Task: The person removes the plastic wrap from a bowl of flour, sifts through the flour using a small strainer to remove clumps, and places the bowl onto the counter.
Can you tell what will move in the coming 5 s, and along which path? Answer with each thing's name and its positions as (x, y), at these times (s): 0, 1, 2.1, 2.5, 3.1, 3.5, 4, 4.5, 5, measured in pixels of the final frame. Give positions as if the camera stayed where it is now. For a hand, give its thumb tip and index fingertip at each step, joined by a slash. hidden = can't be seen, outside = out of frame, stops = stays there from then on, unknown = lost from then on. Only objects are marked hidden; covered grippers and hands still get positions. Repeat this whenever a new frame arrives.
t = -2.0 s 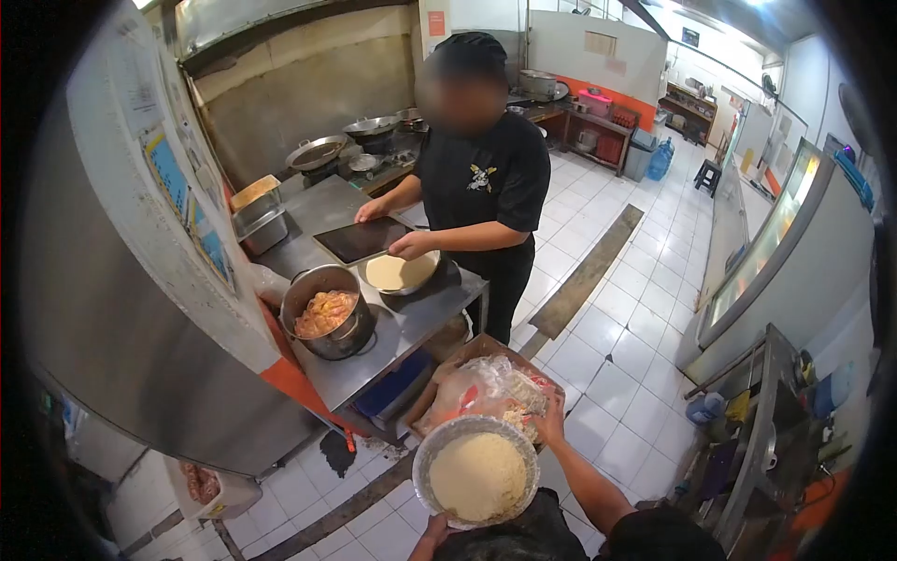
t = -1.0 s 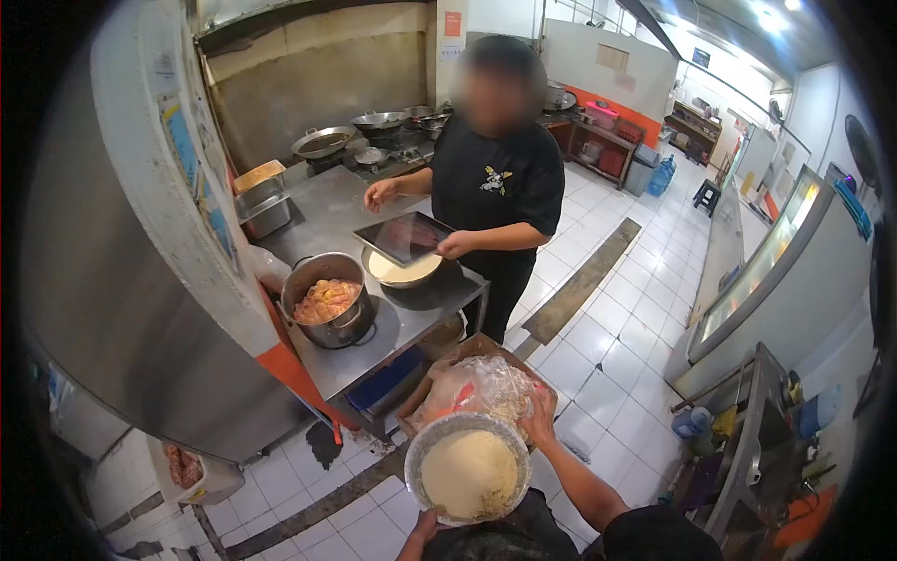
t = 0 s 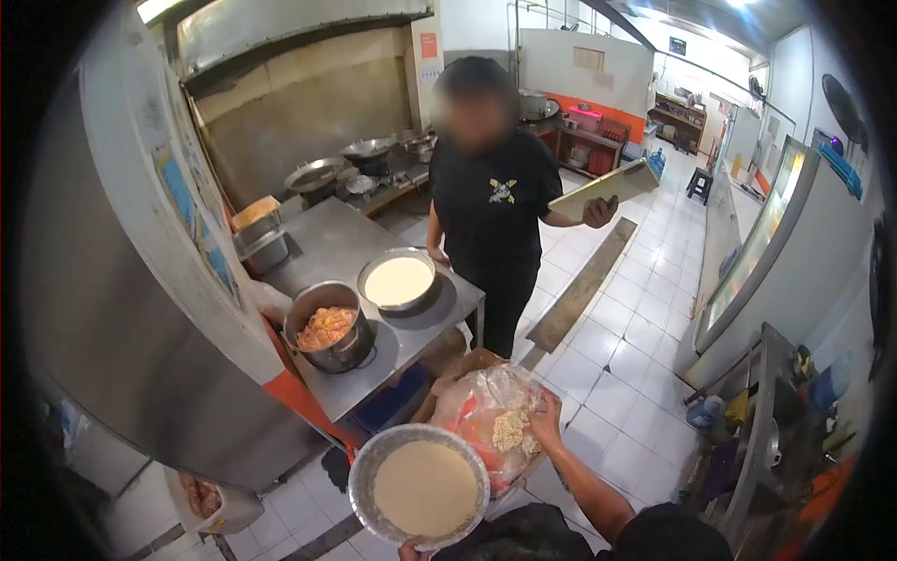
large metal bowl of flour: (419, 487) (553, 519) (539, 529) (546, 518) (547, 479) (525, 474) (527, 465) (525, 454) (531, 453)
wire strainer with handle: (510, 401) (670, 445) (648, 447) (652, 435) (566, 461) (538, 485) (520, 492) (532, 466) (534, 461)
left hand: (422, 540)/(427, 538) outside outside outside (525, 532)/(528, 525) (499, 517)/(505, 512) (495, 510)/(500, 505) (486, 504)/(493, 502) (488, 501)/(494, 504)
right hand: (532, 415)/(543, 393) (662, 471)/(656, 465) (644, 475)/(640, 469) (672, 453)/(673, 434) (607, 459)/(597, 433) (572, 496)/(570, 474) (547, 492)/(555, 480) (561, 482)/(562, 483) (563, 474)/(564, 468)

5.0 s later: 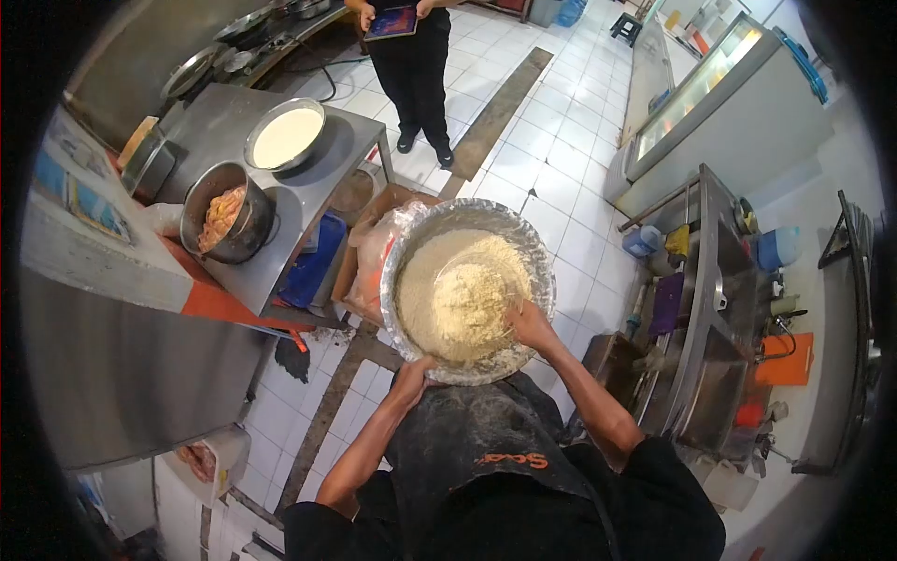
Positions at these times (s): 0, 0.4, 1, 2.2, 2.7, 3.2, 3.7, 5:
large metal bowl of flour: (468, 292) (469, 294) (471, 297) (469, 299) (460, 295) (449, 291) (432, 297) (378, 322)
wire strainer with handle: (474, 300) (477, 296) (476, 307) (482, 299) (472, 302) (471, 304) (471, 281) (379, 285)
left hand: (435, 358)/(442, 360) (435, 359)/(441, 364) (438, 366)/(445, 358) (439, 370)/(445, 358) (434, 368)/(439, 354) (430, 363)/(434, 350) (425, 374)/(430, 364) (400, 391)/(401, 378)
right hand: (510, 311)/(510, 304) (510, 316)/(507, 312) (514, 316)/(512, 313) (520, 311)/(515, 302) (513, 305)/(507, 298) (513, 306)/(508, 297) (509, 293)/(501, 276) (416, 263)/(374, 251)

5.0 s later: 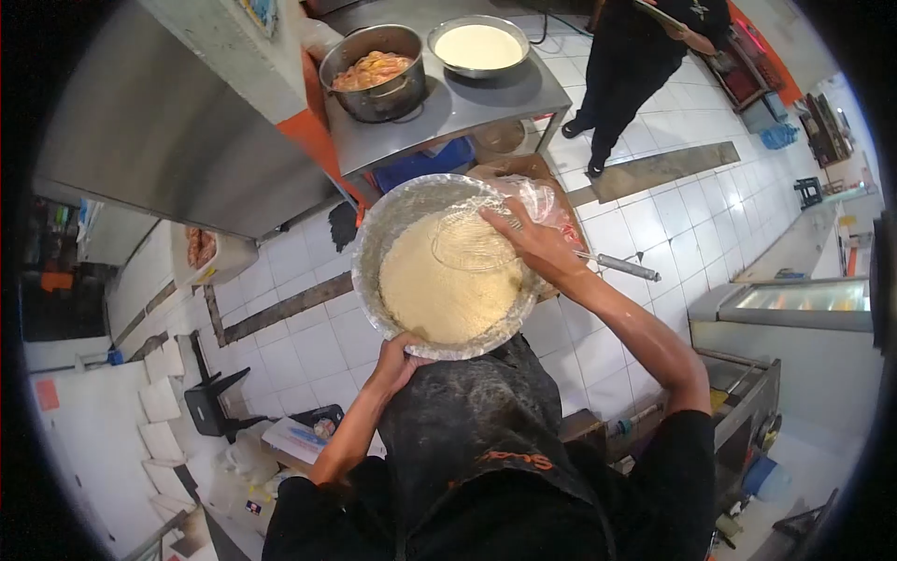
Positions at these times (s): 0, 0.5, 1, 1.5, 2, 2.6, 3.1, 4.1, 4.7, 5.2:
large metal bowl of flour: (447, 266) (462, 283) (471, 273) (468, 264) (475, 270) (474, 271) (475, 278) (484, 283) (464, 262) (398, 266)
wire strainer with handle: (475, 240) (487, 295) (481, 297) (493, 282) (494, 270) (481, 285) (476, 292) (482, 292) (490, 267) (522, 242)
left hand: (417, 337)/(427, 326) (424, 333)/(438, 329) (427, 329)/(438, 321) (423, 329)/(430, 318) (423, 328)/(430, 328) (422, 328)/(431, 318) (422, 329)/(431, 320) (426, 330)/(438, 321) (414, 320)/(428, 313) (366, 329)/(378, 319)
right hand: (520, 247)/(495, 209) (524, 312)/(514, 272) (506, 315)/(514, 284) (531, 302)/(531, 284) (526, 298)/(526, 280) (512, 307)/(514, 293) (512, 310)/(514, 297) (521, 313)/(534, 292) (524, 298)/(536, 280) (556, 267)/(568, 247)

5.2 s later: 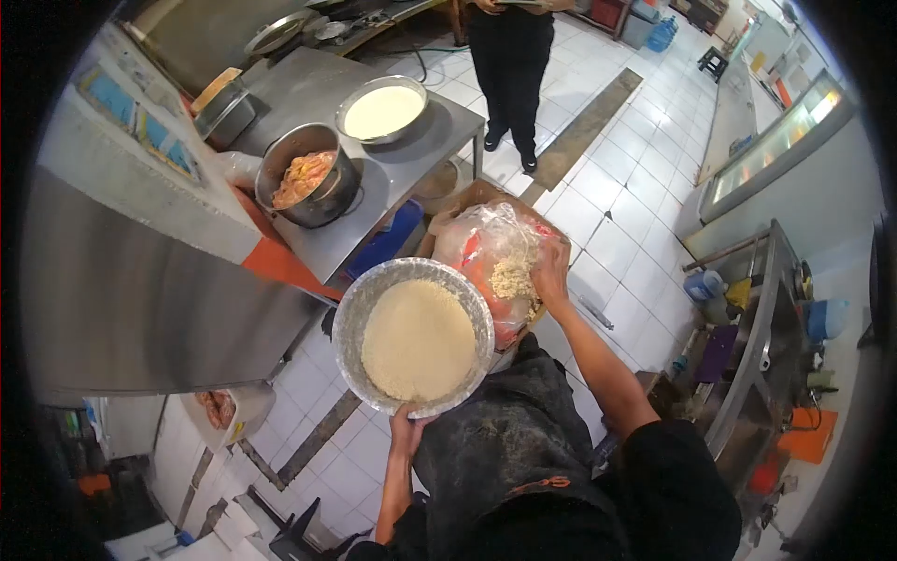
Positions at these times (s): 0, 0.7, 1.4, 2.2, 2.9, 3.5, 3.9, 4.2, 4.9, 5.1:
large metal bowl of flour: (413, 338) (452, 267) (489, 291) (502, 296) (499, 292) (492, 302) (497, 309) (505, 318) (493, 316) (484, 312)
wire strainer with handle: (507, 261) (564, 184) (506, 306) (509, 309) (528, 293) (513, 307) (506, 310) (513, 298) (510, 311) (506, 310)
left hand: (415, 406)/(420, 393) (445, 339)/(452, 330) (479, 350)/(485, 342) (484, 360)/(486, 348) (480, 364)/(484, 353) (474, 370)/(477, 356) (468, 374)/(475, 364) (472, 376)/(479, 366) (467, 373)/(471, 362) (459, 370)/(465, 361)
right hand: (547, 265)/(547, 242) (592, 212)/(605, 192) (545, 314)/(537, 293) (550, 324)/(550, 308) (564, 309)/(568, 289) (552, 315)/(553, 298) (546, 312)/(546, 292) (545, 317)/(543, 297) stops

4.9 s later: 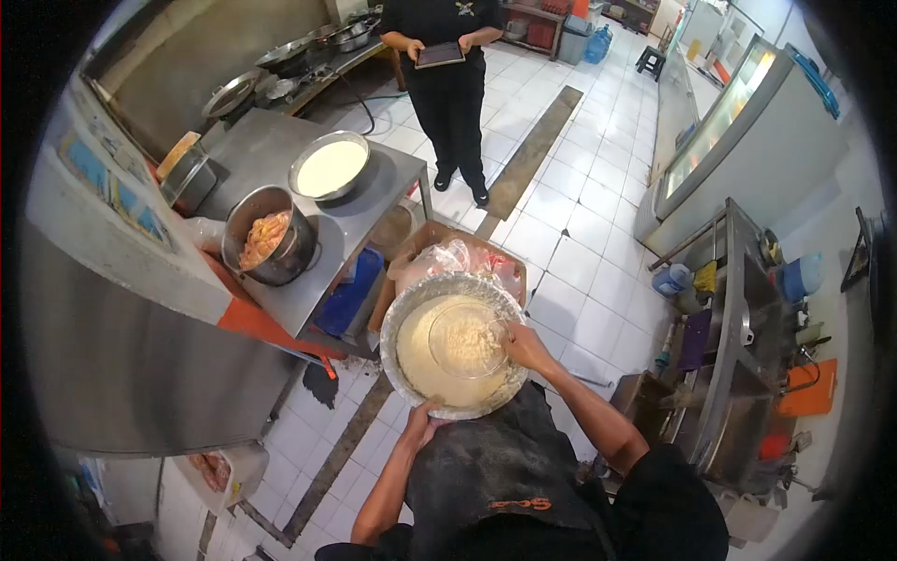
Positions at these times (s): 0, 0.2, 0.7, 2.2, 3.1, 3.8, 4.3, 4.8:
large metal bowl of flour: (454, 346) (446, 344) (432, 360) (441, 322) (462, 325) (457, 323) (461, 328) (463, 331)
wire strainer with handle: (468, 339) (464, 339) (468, 296) (458, 332) (472, 325) (463, 321) (470, 317) (474, 328)
right hand: (505, 336)/(501, 321) (501, 336)/(499, 324) (493, 314)/(494, 289) (498, 340)/(487, 309) (509, 333)/(508, 323) (498, 325)/(497, 314) (501, 331)/(498, 316) (505, 331)/(500, 314)

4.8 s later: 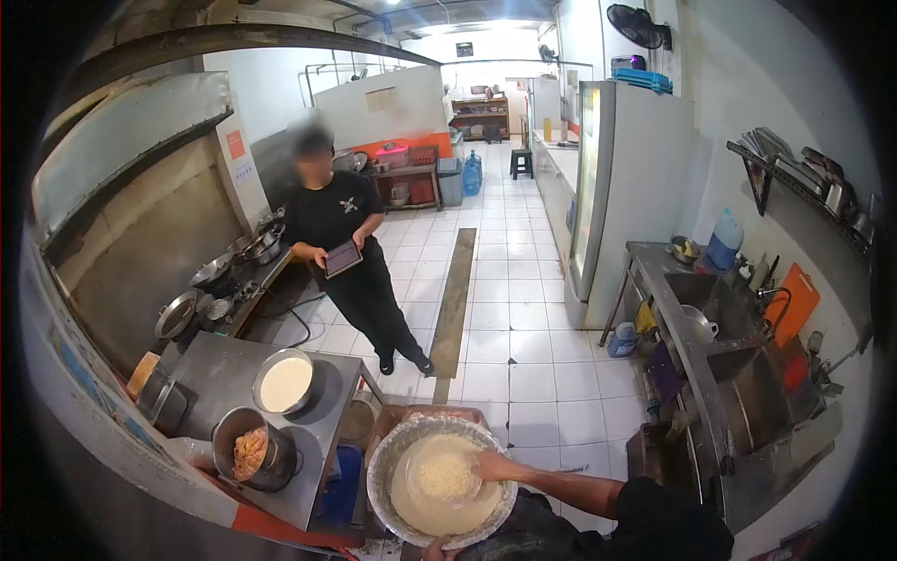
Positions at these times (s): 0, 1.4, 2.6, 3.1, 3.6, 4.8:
large metal bowl of flour: (442, 481) (415, 498) (438, 465) stops
wire strainer with handle: (447, 475) (430, 433) (412, 431) (462, 475) (458, 481) (441, 458)
left hand: (450, 533)/(447, 524) (437, 551)/(436, 543) (469, 512)/(467, 507) (461, 504)/(463, 500) (460, 502)/(458, 496) (466, 512)/(466, 507)
right hand: (472, 467)/(464, 457) (459, 435)/(451, 417) (435, 413)/(410, 408) (483, 459)/(474, 457) (476, 459)/(473, 455) (464, 437)/(458, 431)

